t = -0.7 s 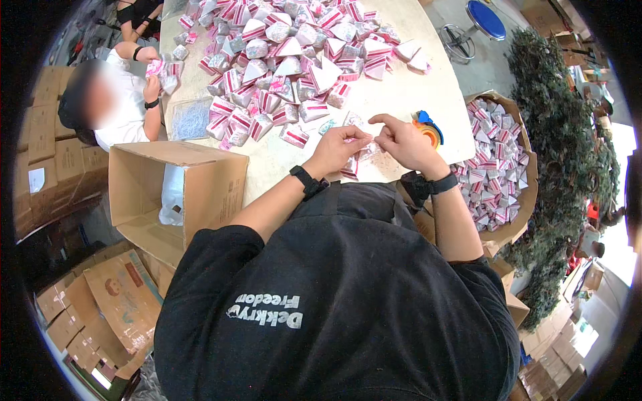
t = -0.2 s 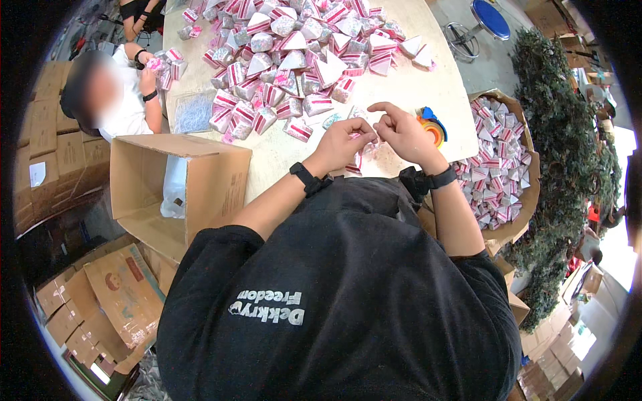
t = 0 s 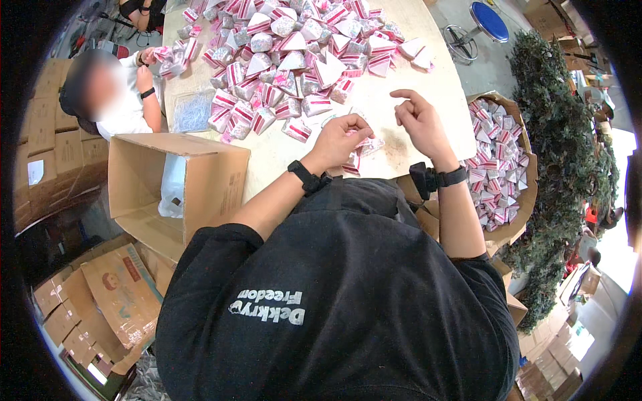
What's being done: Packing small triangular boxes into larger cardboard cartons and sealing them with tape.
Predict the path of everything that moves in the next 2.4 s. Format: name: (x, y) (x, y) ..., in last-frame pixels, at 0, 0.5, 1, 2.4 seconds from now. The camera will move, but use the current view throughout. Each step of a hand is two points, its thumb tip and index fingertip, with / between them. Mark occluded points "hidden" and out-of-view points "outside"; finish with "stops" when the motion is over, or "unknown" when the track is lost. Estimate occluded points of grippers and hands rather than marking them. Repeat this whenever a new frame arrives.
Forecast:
right hand: (395, 110)/(391, 100) (371, 125)/(373, 127) (370, 128)/(373, 125) (377, 117)/(377, 113)

